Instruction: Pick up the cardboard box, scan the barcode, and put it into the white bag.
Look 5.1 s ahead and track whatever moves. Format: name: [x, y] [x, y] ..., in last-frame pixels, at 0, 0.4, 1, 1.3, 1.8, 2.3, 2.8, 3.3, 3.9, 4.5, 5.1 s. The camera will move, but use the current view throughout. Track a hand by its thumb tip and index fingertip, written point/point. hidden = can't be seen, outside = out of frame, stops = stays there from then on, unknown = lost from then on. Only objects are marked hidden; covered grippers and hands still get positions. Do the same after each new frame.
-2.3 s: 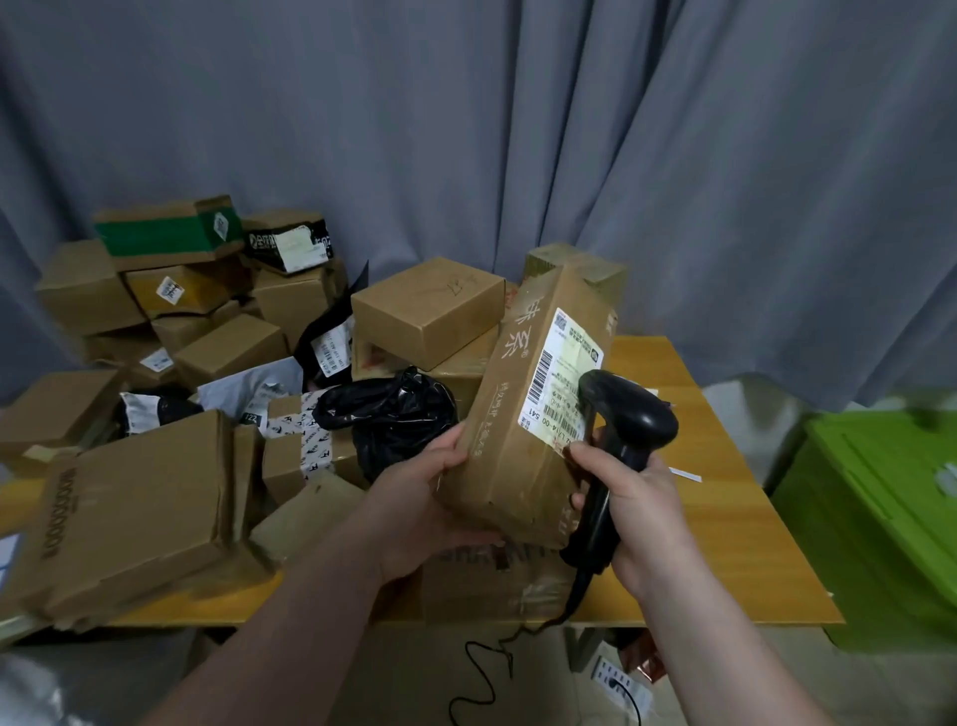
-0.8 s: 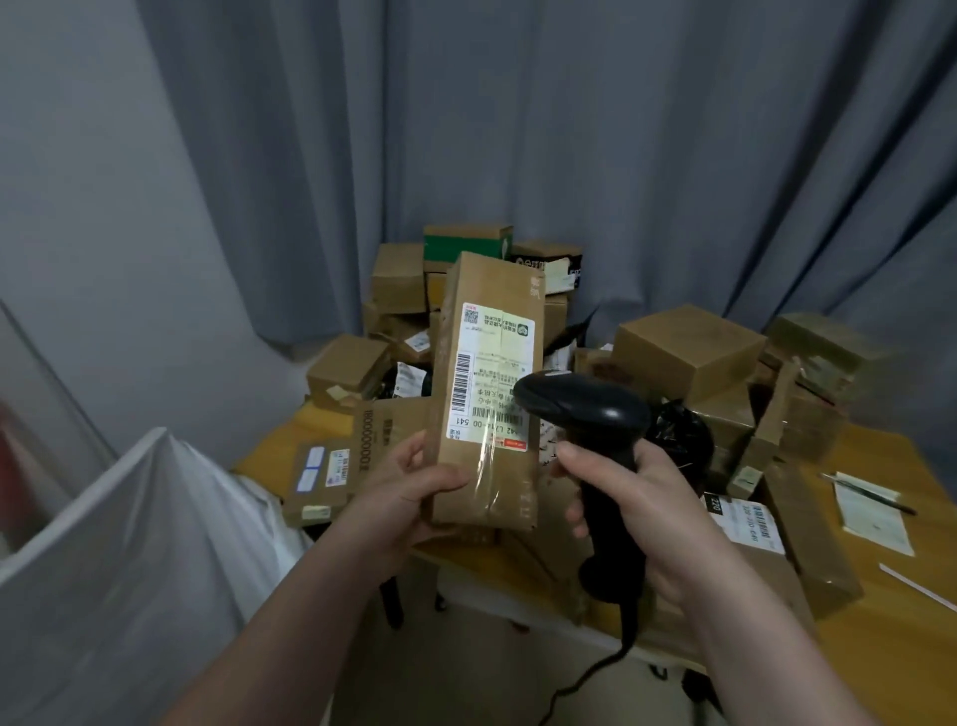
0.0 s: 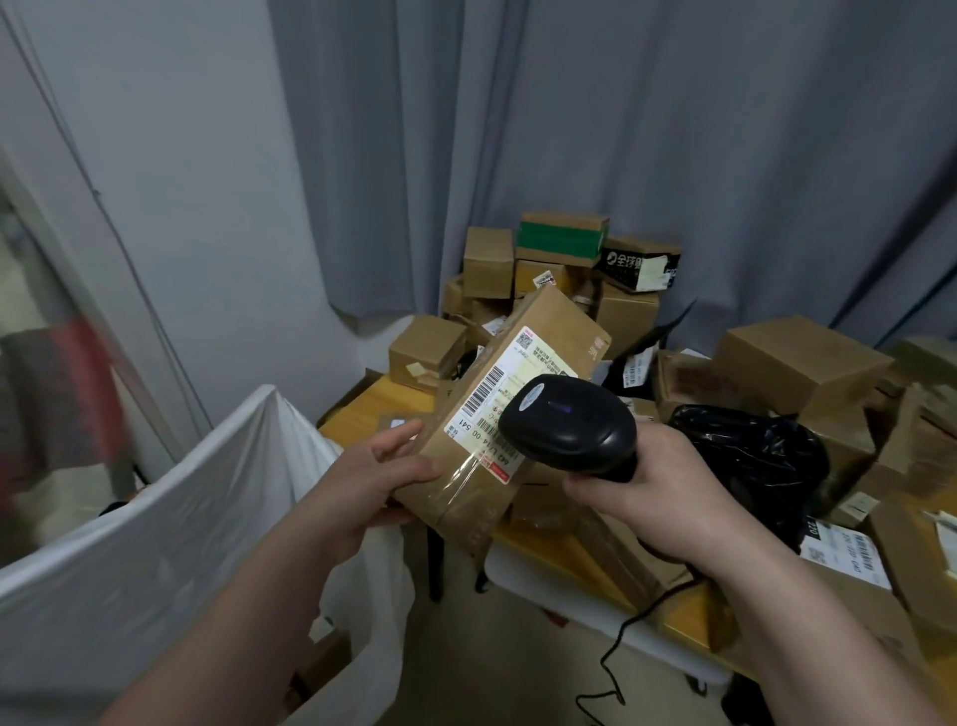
black barcode scanner: [586, 446] [519, 458] [343, 573] [306, 617] [297, 637] [285, 624] [373, 544] [755, 505] outside outside outside
long cardboard box with shipping label: [501, 412] [451, 423] [212, 638] [178, 700] outside [255, 676] stops
flat cardboard box with Happy lettering: [894, 446] [894, 446] [894, 446] [894, 446] [894, 446] [894, 446] [894, 446] [894, 446] outside [956, 442] outside
left hand: [450, 465]/[441, 418] [380, 482]/[376, 435] [145, 642]/[136, 631] [146, 675]/[129, 676] [174, 705]/outside [173, 680]/[164, 675] [285, 528]/[286, 516] [623, 430]/[639, 421] outside/[929, 432] [915, 443]/[899, 454] [902, 400]/[915, 395]
right hand: [564, 481]/[558, 462] [496, 500]/[495, 480] [331, 617]/[346, 602] [294, 657]/[300, 644] [284, 675]/[290, 660] [269, 662]/[278, 647] [352, 571]/[356, 552] [705, 517]/[724, 518] outside outside outside

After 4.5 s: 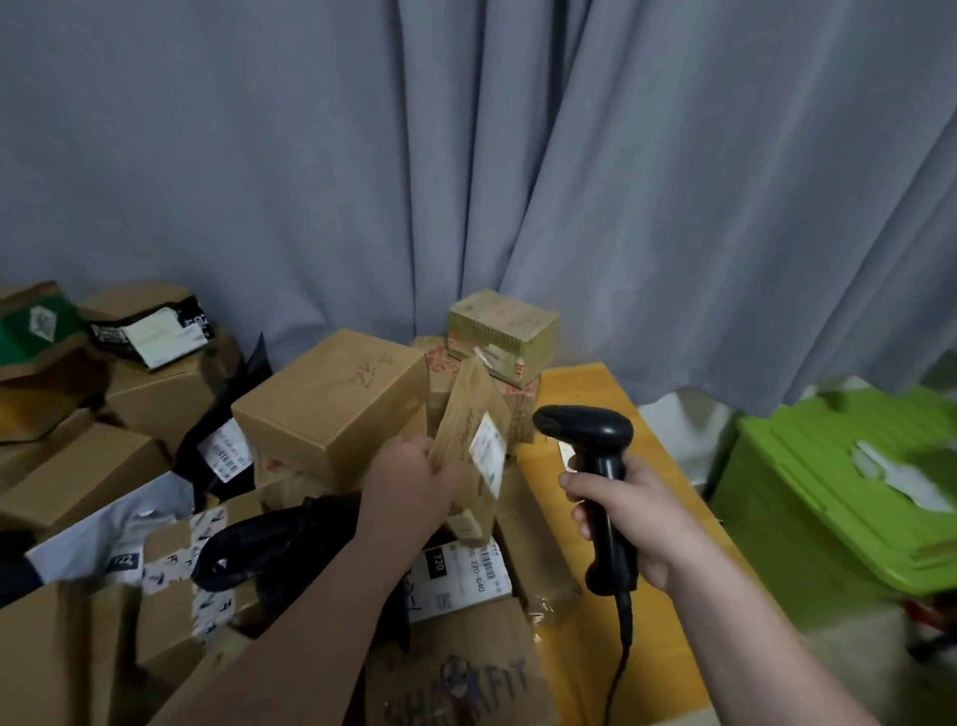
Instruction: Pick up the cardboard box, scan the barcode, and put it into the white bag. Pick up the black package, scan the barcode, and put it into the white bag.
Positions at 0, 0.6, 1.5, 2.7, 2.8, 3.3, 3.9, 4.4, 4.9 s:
black barcode scanner: [598, 464] [563, 407] [596, 471] outside outside outside outside outside outside
flat cardboard box with Happy lettering: [471, 446] [455, 381] [449, 423] outside outside hidden hidden hidden hidden
left hand: [449, 459]/[441, 478] [404, 433]/[420, 414] [393, 477]/[364, 416] outside outside unknown
right hand: [554, 482]/[565, 470] [508, 406]/[534, 390] [553, 497]/[556, 480] outside outside unknown

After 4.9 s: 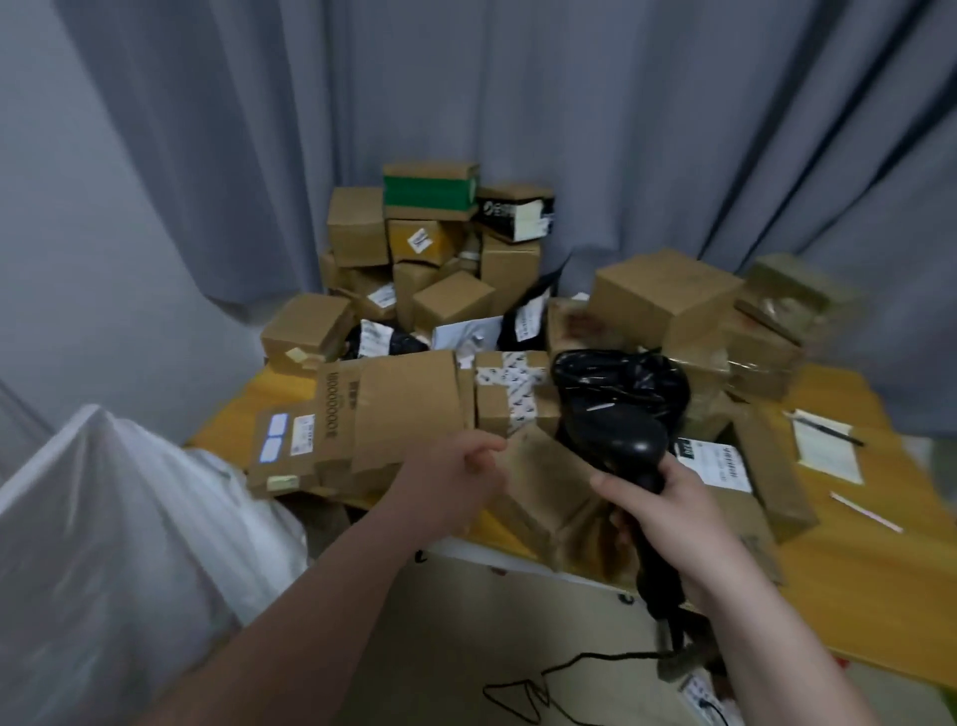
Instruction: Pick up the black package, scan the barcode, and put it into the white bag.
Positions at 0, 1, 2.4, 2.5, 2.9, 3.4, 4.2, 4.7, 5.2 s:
black barcode scanner: [628, 461] [833, 454] [855, 428] [869, 429] [893, 410] [852, 436] [712, 424] [370, 479] [160, 600]
black plastic package: [625, 386] [607, 418] [715, 383] [709, 377] [654, 364] [620, 362] [496, 381] [172, 466] outside
left hand: [504, 462]/[510, 440] [646, 392]/[629, 359] [712, 356]/[708, 365] [791, 408]/[738, 391] [715, 422]/[678, 380] [658, 416]/[621, 375] [520, 428]/[479, 396] [211, 513]/[173, 492] outside
right hand: [588, 473]/[601, 454] [789, 458]/[794, 446] [788, 406]/[799, 395] [791, 405]/[808, 390] [829, 394]/[842, 391] [824, 455]/[793, 455] [682, 448]/[682, 454] [329, 515]/[362, 528] [120, 650]/[137, 639]

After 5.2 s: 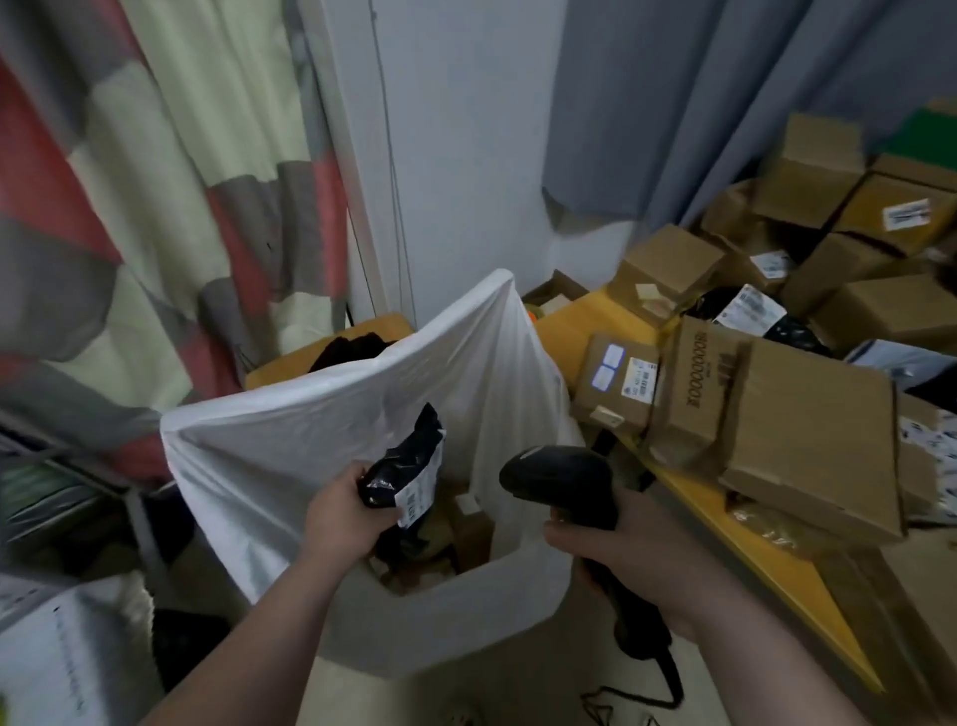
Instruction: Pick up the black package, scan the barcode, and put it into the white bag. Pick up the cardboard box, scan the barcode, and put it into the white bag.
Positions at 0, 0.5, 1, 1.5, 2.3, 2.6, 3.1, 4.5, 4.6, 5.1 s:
black barcode scanner: [580, 506] [532, 497] [832, 474] outside outside outside outside outside outside outside
black plastic package: [407, 476] [412, 560] [440, 555] stops
flat plain cardboard mailer box: [812, 437] [812, 437] [812, 437] [822, 428] outside outside outside outside outside outside
left hand: [398, 513]/[383, 479] [388, 533]/[397, 520] [674, 409]/[683, 395] [826, 455]/[762, 418] [890, 438]/[908, 384] [921, 424]/outside outside outside/[933, 299] outside/[956, 298] outside
right hand: [539, 527]/[552, 527] [503, 522]/[510, 504] [776, 474]/[776, 459] outside outside outside outside outside outside outside

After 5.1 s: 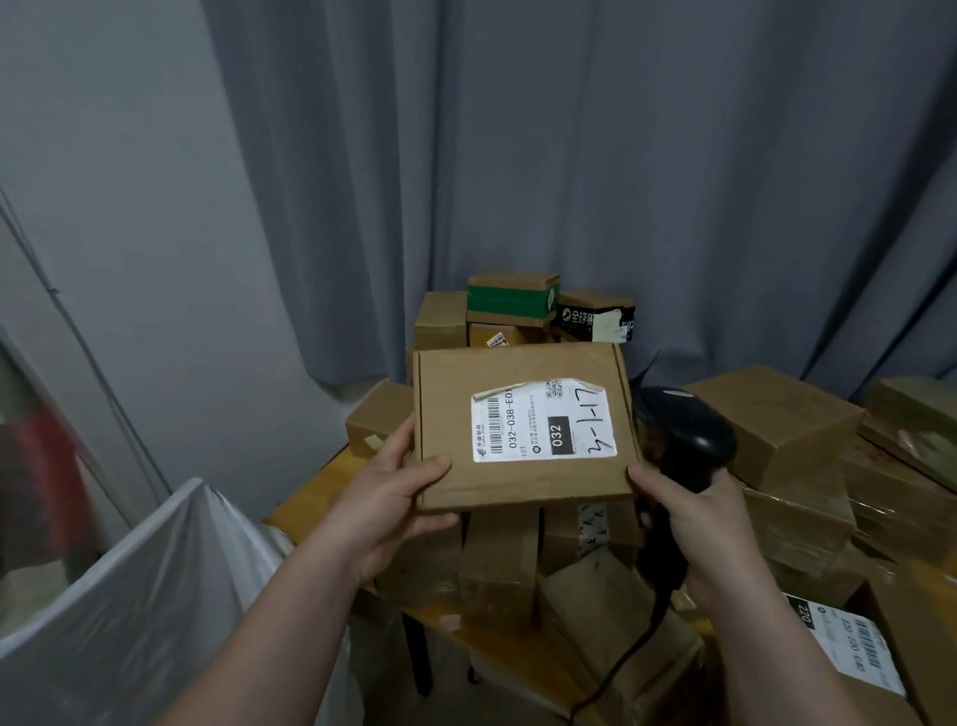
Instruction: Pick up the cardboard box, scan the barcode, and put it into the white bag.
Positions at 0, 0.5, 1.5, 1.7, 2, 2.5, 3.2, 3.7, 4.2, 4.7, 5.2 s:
black barcode scanner: [680, 461] [574, 499] [447, 511] [360, 556] [257, 652] [201, 700] [505, 566] [708, 599] [700, 621] [735, 608] [813, 533]
flat plain cardboard mailer box: [523, 424] [489, 454] [338, 503] [226, 592] outside outside hidden hidden hidden hidden hidden
small tape-wrapped cardboard box: [616, 636] [616, 636] [616, 636] [616, 636] [616, 636] [616, 636] [616, 636] [622, 627] [604, 656] [625, 615] [641, 509]
left hand: [454, 460]/[437, 413] [412, 423]/[402, 409] [255, 474]/[258, 467] [164, 546]/[153, 543] [77, 709]/[63, 692] outside [397, 558]/[406, 533] [584, 605]/[562, 572] [590, 642]/[565, 651] [607, 607]/[572, 594] [610, 518]/[618, 529]
right hand: [630, 465]/[650, 442] [544, 533]/[542, 515] [420, 546]/[418, 519] [335, 597]/[333, 571] [230, 699]/[253, 689] outside [469, 599]/[481, 574] [675, 614]/[682, 599] [662, 632]/[667, 606] [693, 609]/[696, 594] [763, 523]/[765, 507]

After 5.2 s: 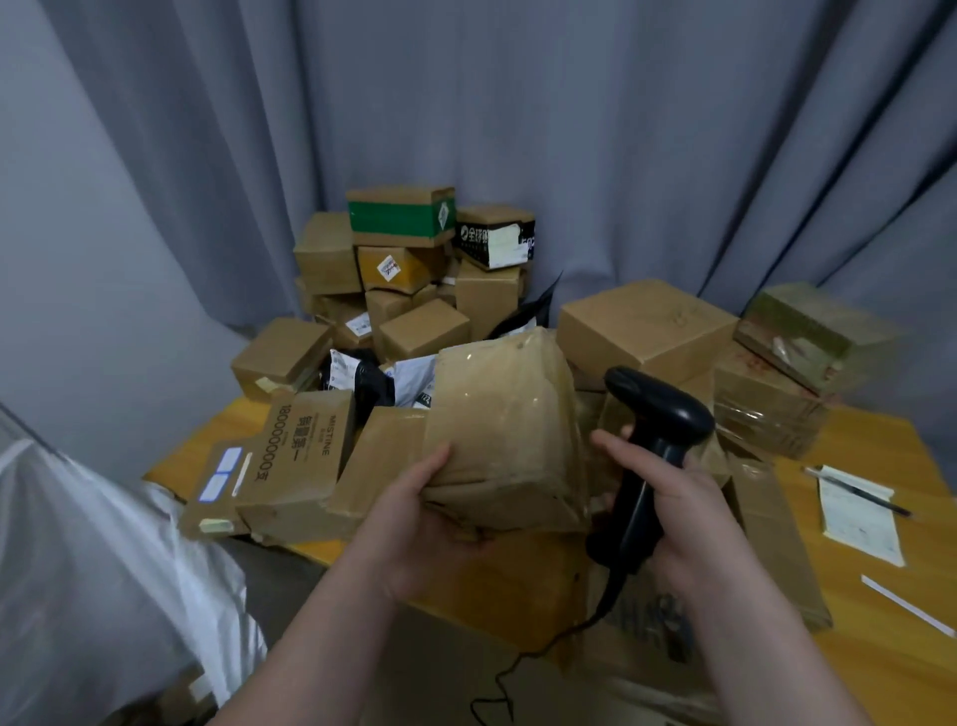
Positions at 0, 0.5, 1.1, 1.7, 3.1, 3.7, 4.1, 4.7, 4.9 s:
black barcode scanner: [650, 446] [668, 409] [667, 392] [662, 448] [691, 415] [703, 408] [682, 432] [690, 370] [651, 381]
small tape-wrapped cardboard box: [505, 434] [495, 430] [521, 401] [561, 395] [579, 402] [551, 406] [559, 387] [528, 392] [515, 395]
left hand: [457, 447]/[481, 456] [462, 479]/[467, 402] [479, 446]/[469, 318] [524, 451]/[459, 278] [529, 357]/[529, 341] [477, 358]/[477, 338] [495, 340]/[507, 346] [498, 364]/[473, 333] [493, 364]/[475, 329]
right hand: [601, 441]/[614, 423] [630, 397]/[629, 378] [626, 377]/[630, 368] [652, 385]/[623, 397] [644, 396]/[619, 392] [664, 385]/[643, 385] [633, 403]/[616, 404] [645, 386]/[637, 378] [592, 400]/[605, 408]

